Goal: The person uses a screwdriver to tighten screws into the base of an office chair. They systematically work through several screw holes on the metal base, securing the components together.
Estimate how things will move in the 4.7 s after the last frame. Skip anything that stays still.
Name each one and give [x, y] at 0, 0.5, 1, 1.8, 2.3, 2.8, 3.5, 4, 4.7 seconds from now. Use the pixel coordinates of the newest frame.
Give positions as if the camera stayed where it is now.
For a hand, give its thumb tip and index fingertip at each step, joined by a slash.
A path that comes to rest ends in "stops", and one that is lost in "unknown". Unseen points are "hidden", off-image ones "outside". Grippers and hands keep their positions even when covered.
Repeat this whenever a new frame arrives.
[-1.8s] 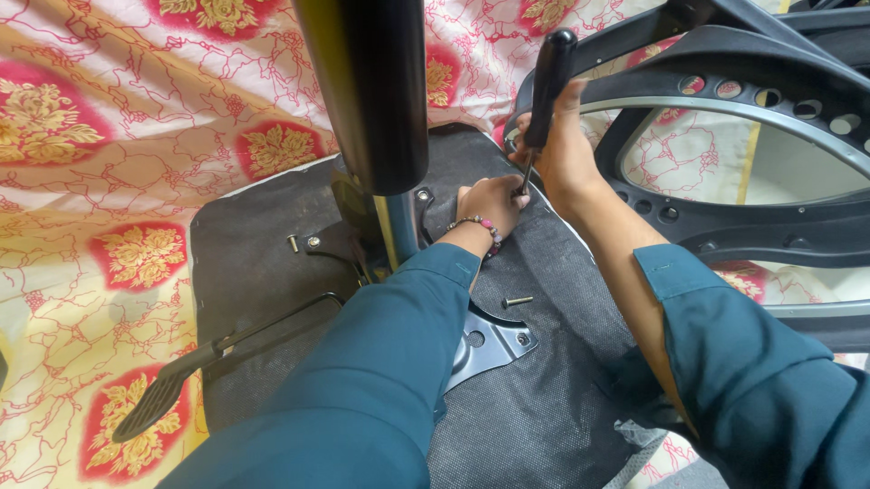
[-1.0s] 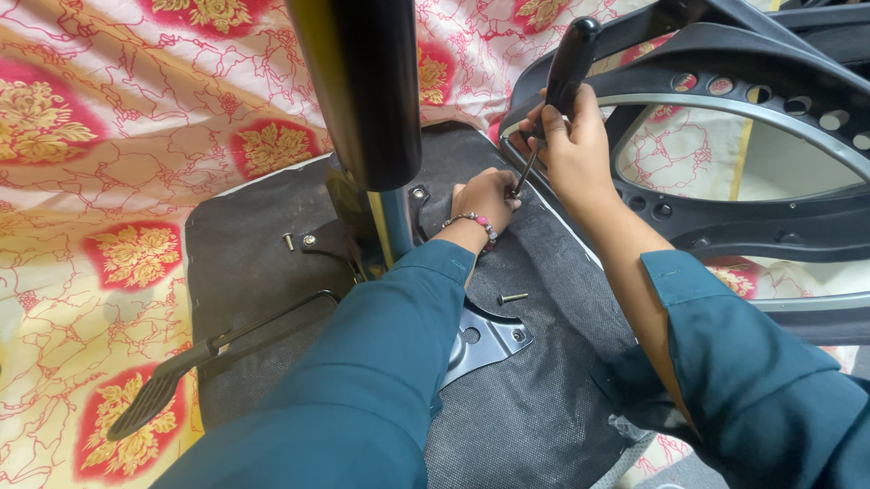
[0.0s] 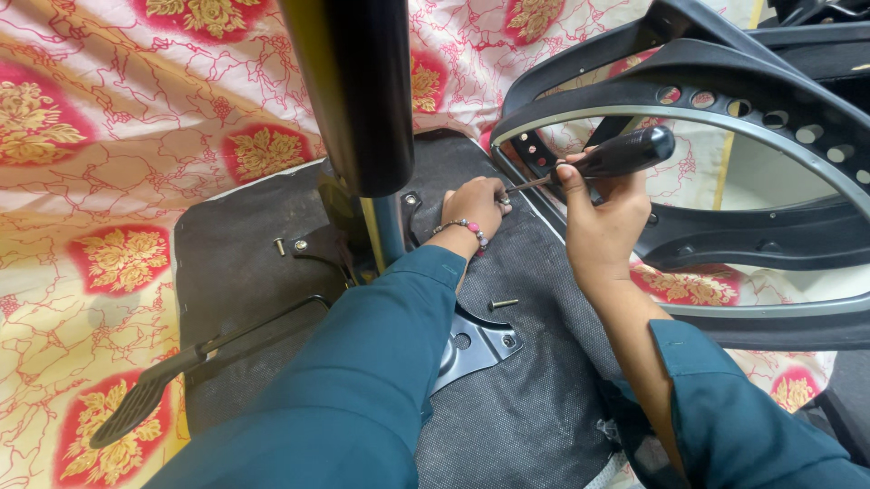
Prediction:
black-handled screwdriver: [595, 163] [589, 161] [566, 147] [541, 120] [552, 122] stops
right hand: [563, 166]/[591, 153] [557, 168]/[580, 156] [540, 162]/[560, 141] [528, 127]/[551, 99] [548, 102]/[545, 93] [580, 92]/[557, 83] [606, 79]/[549, 93] [625, 72]/[560, 93] [564, 88]/[563, 87]

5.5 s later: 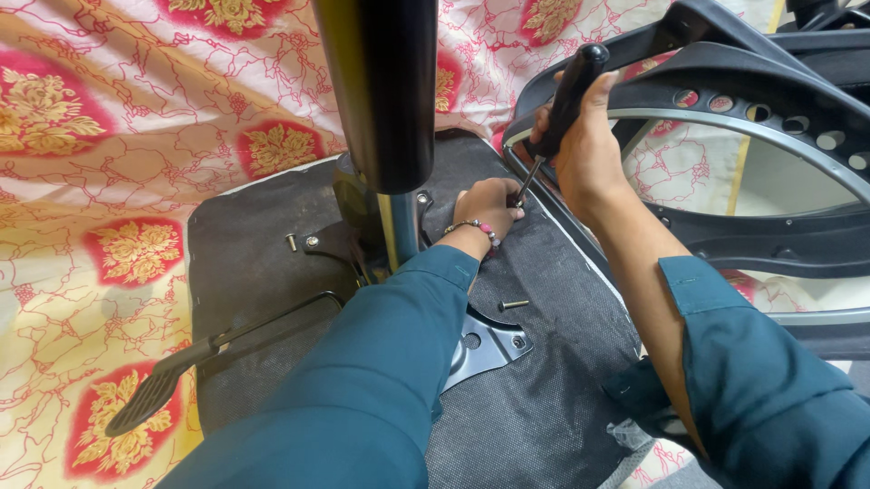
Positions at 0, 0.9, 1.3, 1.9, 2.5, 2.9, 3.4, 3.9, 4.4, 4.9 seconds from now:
left hand: [520, 212]/[519, 203] [533, 226]/[517, 199] [516, 207]/[516, 201] stops
right hand: [612, 78]/[557, 80] [606, 79]/[555, 100] [604, 87]/[533, 131] [536, 136]/[542, 114] [527, 130]/[541, 111] [528, 132]/[553, 109] [527, 132]/[534, 100] [539, 131]/[569, 97] [537, 139]/[564, 117] [537, 131]/[566, 96]

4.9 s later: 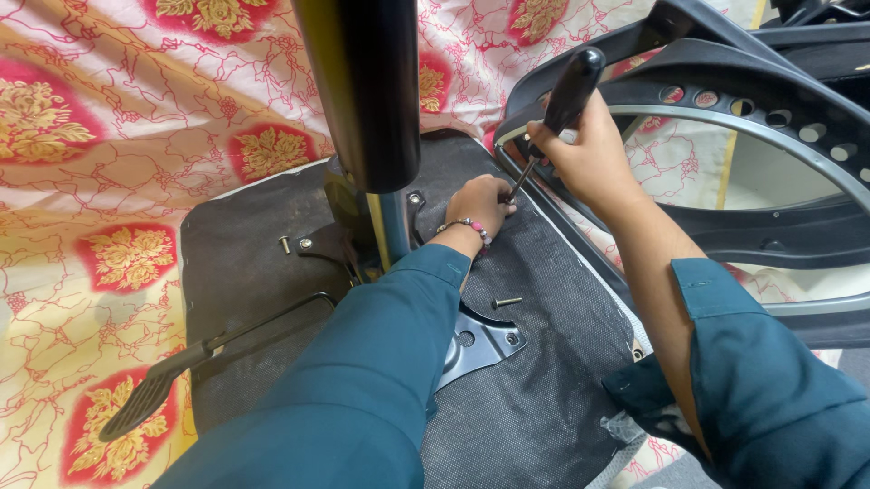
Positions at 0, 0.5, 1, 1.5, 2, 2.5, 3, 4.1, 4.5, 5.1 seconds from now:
black-handled screwdriver: [557, 117] [551, 117] [551, 119] [533, 116] [533, 119] [561, 116] [575, 200] [526, 245] [537, 239] [546, 241]
silver screw: [508, 200] [509, 202] [506, 201] [504, 199] [504, 199] [506, 199] [504, 199] [488, 190] [485, 204] [479, 225]
left hand: [512, 206]/[510, 198] [511, 207]/[509, 199] [512, 207]/[510, 203] [513, 208]/[507, 203] [512, 206]/[506, 204] [512, 206]/[506, 199] [512, 207]/[506, 199] [498, 191]/[498, 186] [489, 231]/[487, 229] [498, 232]/[502, 222]
right hand: [527, 129]/[555, 94] [523, 123]/[553, 88] [530, 129]/[552, 88] [519, 131]/[549, 58] [516, 144]/[561, 83] [545, 121]/[579, 85] [547, 195]/[583, 182] [503, 247]/[515, 217] [512, 237]/[523, 214] [518, 232]/[530, 214]

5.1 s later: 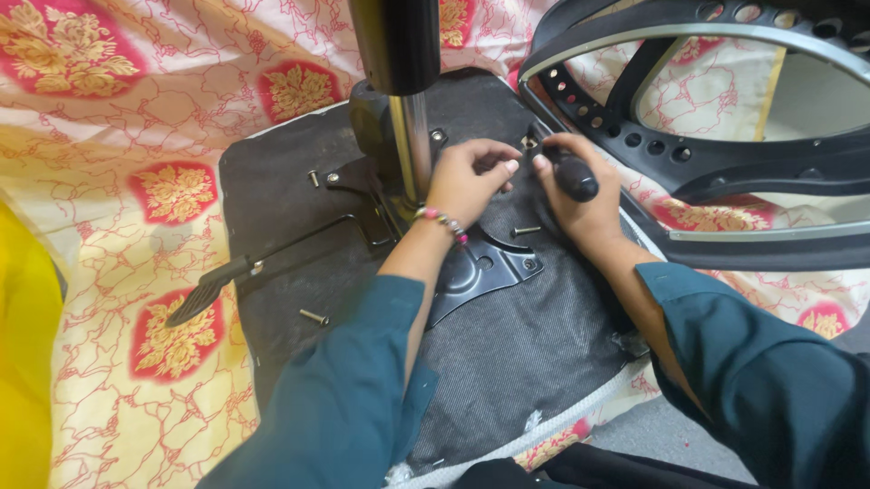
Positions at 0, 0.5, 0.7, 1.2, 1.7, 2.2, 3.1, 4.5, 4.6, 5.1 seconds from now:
black-handled screwdriver: [564, 168] [637, 148] [622, 170] [482, 195] [516, 105] [355, 152] [282, 115] [287, 110] [288, 110] [295, 110]
silver screw: [500, 167] [495, 184] stops
left hand: [517, 162]/[521, 152] [402, 265]/[404, 243] [404, 280]/[397, 259] [376, 261]/[375, 246] [313, 244]/[314, 233] [283, 201]/[285, 190] [306, 150]/[301, 137] [297, 154]/[298, 145] stops
right hand: [536, 161]/[549, 143] [623, 128]/[612, 132] [605, 141]/[593, 168] [445, 208]/[468, 218] [501, 62]/[500, 96] [328, 190]/[336, 172] [279, 129]/[268, 89] [279, 127]/[271, 84] [268, 122]/[269, 82] [274, 123]/[279, 87]

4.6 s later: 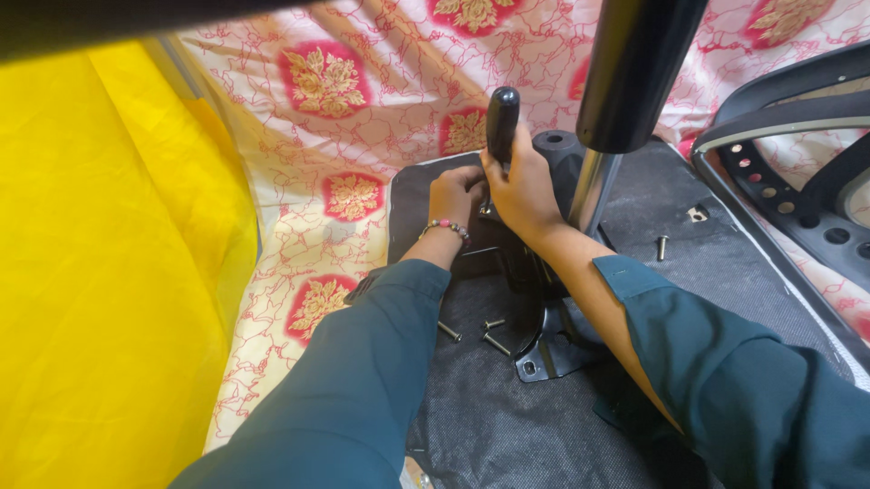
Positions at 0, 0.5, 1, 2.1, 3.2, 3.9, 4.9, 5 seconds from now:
left hand: [486, 183]/[488, 174] [486, 185]/[488, 176] [486, 183]/[487, 174] [495, 179]/[489, 170] [500, 169]/[487, 147] [500, 157]/[490, 135] stops
right hand: [489, 152]/[501, 120] [491, 153]/[505, 125] [483, 151]/[504, 127] [480, 129]/[498, 102] [511, 109]/[505, 89] [511, 101]/[502, 92] [510, 109]/[493, 114] [502, 114]/[489, 108]

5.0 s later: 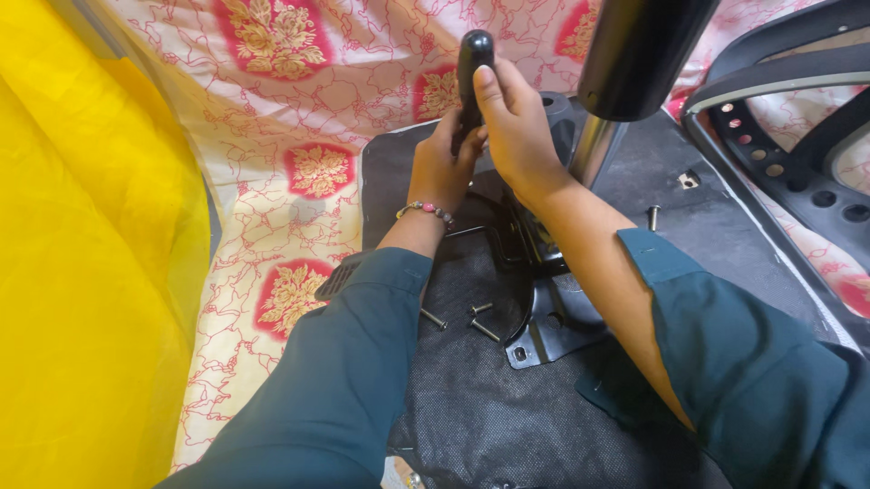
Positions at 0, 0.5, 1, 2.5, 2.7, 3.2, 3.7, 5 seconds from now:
black-handled screwdriver: [472, 103] [466, 109] [465, 112] [474, 117] [471, 114] [472, 120] [465, 119] [472, 123]
left hand: [484, 127]/[472, 108] [478, 130]/[470, 118] [478, 130]/[468, 116] [484, 139]/[472, 125] [486, 144]/[473, 125] [459, 129]/[461, 115] [472, 150]/[462, 130] [478, 153]/[470, 130]
right hand: [483, 76]/[468, 69] [634, 124]/[603, 137] [680, 66]/[614, 54] [480, 140]/[507, 84] [454, 95]/[493, 61] [473, 93]/[486, 49] [463, 94]/[467, 53] [476, 91]/[475, 59]

